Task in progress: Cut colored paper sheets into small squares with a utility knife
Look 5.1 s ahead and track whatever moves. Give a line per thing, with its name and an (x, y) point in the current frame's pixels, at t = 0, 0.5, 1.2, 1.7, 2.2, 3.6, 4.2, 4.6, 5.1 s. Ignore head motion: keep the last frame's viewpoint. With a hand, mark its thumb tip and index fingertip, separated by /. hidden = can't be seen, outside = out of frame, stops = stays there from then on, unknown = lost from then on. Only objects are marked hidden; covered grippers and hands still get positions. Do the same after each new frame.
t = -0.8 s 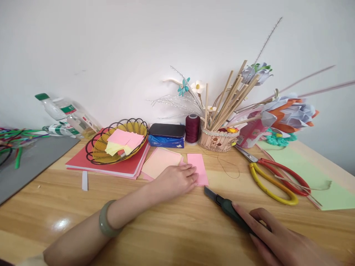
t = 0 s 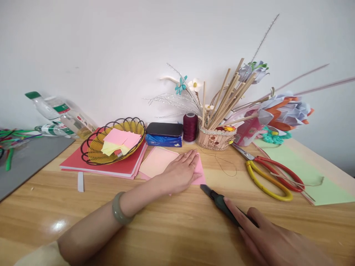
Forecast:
dark green utility knife: (229, 211) (228, 208) (228, 204) (228, 202) (224, 193) (218, 174) (219, 166) stops
pink paper sheet: (197, 171) (197, 171) (197, 171) (197, 171) (197, 171) (197, 171) (198, 170) (198, 170) (123, 134)
right hand: (256, 227)/(227, 195) (254, 230)/(231, 199) (256, 224)/(233, 195) (255, 219)/(227, 191) (247, 209)/(221, 185) (232, 182)/(217, 166) (227, 171)/(217, 160) stops

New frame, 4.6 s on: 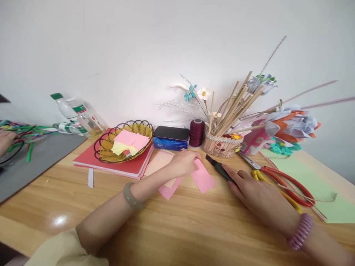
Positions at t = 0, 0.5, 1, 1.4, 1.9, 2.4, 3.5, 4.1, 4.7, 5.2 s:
pink paper sheet: (202, 176) (133, 136) (132, 142) stops
peach paper sheet: (161, 163) (161, 163) (168, 165) (170, 159) (211, 198) (212, 199) (216, 190) (219, 191) stops
left hand: (197, 166)/(200, 162) (128, 133)/(122, 122) (162, 181)/(168, 175) (160, 168)/(169, 162) (202, 213)/(199, 215) (191, 197)/(198, 182) (201, 186)/(196, 183) (205, 190)/(199, 184) (203, 187)/(197, 183) (202, 185)/(197, 184)
right hand: (233, 180)/(224, 167) (232, 180)/(223, 166) (233, 178)/(222, 164) (219, 189)/(210, 175) (231, 218)/(222, 217) (226, 197)/(223, 181) (229, 192)/(230, 204) (232, 187)/(232, 193) (234, 186)/(233, 191) (234, 184)/(233, 191)

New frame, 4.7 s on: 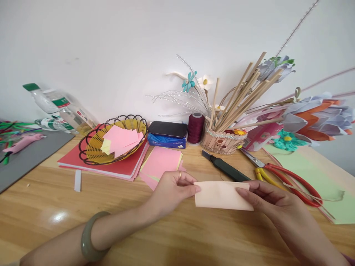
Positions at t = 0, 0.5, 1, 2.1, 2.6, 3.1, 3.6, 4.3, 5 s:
peach paper sheet: (223, 195) (223, 195) (223, 196) (222, 194) (211, 192) (211, 192) (211, 202) (215, 197) (218, 194)
left hand: (204, 190)/(196, 186) (202, 188)/(197, 186) (204, 189)/(197, 186) (201, 186)/(198, 189) (191, 191)/(191, 199) (195, 186)/(193, 189) (188, 194)/(191, 196) (193, 191)/(189, 190) (197, 190)/(191, 187)
right hand: (238, 189)/(236, 193) (239, 187)/(237, 193) (239, 188)/(237, 193) (239, 190)/(239, 195) (242, 208)/(223, 202) (236, 197)/(229, 199) (227, 196)/(224, 193) (232, 190)/(233, 193) (236, 184)/(235, 190)

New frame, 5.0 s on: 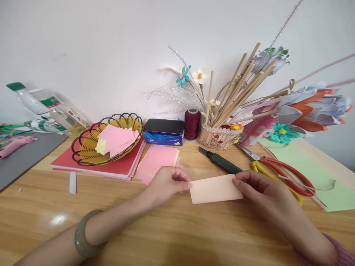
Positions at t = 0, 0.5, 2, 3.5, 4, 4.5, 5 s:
peach paper sheet: (215, 189) (203, 190) (196, 184) (196, 185) (203, 179) (196, 185) (194, 184)
left hand: (194, 186)/(189, 183) (178, 188)/(193, 186) (183, 185)/(193, 184) (181, 185)/(189, 185) (205, 199)/(205, 193) (180, 211)/(190, 204) (175, 212)/(189, 205)
right hand: (232, 178)/(232, 184) (219, 178)/(219, 180) (211, 186)/(198, 180) (222, 240)/(213, 188) (217, 221)/(211, 186) (218, 216)/(216, 183) (221, 214)/(212, 184)

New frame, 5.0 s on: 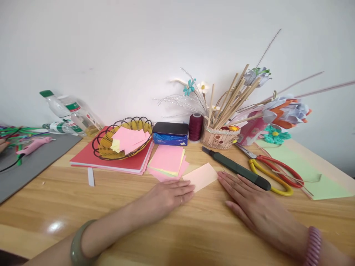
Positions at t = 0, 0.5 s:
dark green utility knife: (237, 168) (227, 163)
peach paper sheet: (200, 177) (207, 179)
left hand: (184, 201)/(195, 195) (197, 184)/(207, 180)
right hand: (224, 201)/(215, 175) (227, 171)/(226, 156)

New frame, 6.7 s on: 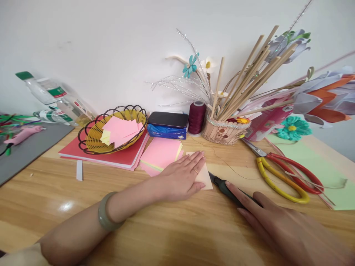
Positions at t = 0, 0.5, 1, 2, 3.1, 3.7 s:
dark green utility knife: hidden (234, 198) (232, 192) (228, 181) (230, 168) (238, 164)
left hand: (205, 185)/(204, 160) (205, 184)/(204, 159) (205, 184)/(204, 159) (205, 185)/(202, 156) (207, 187)/(203, 157) (194, 163)/(201, 161)

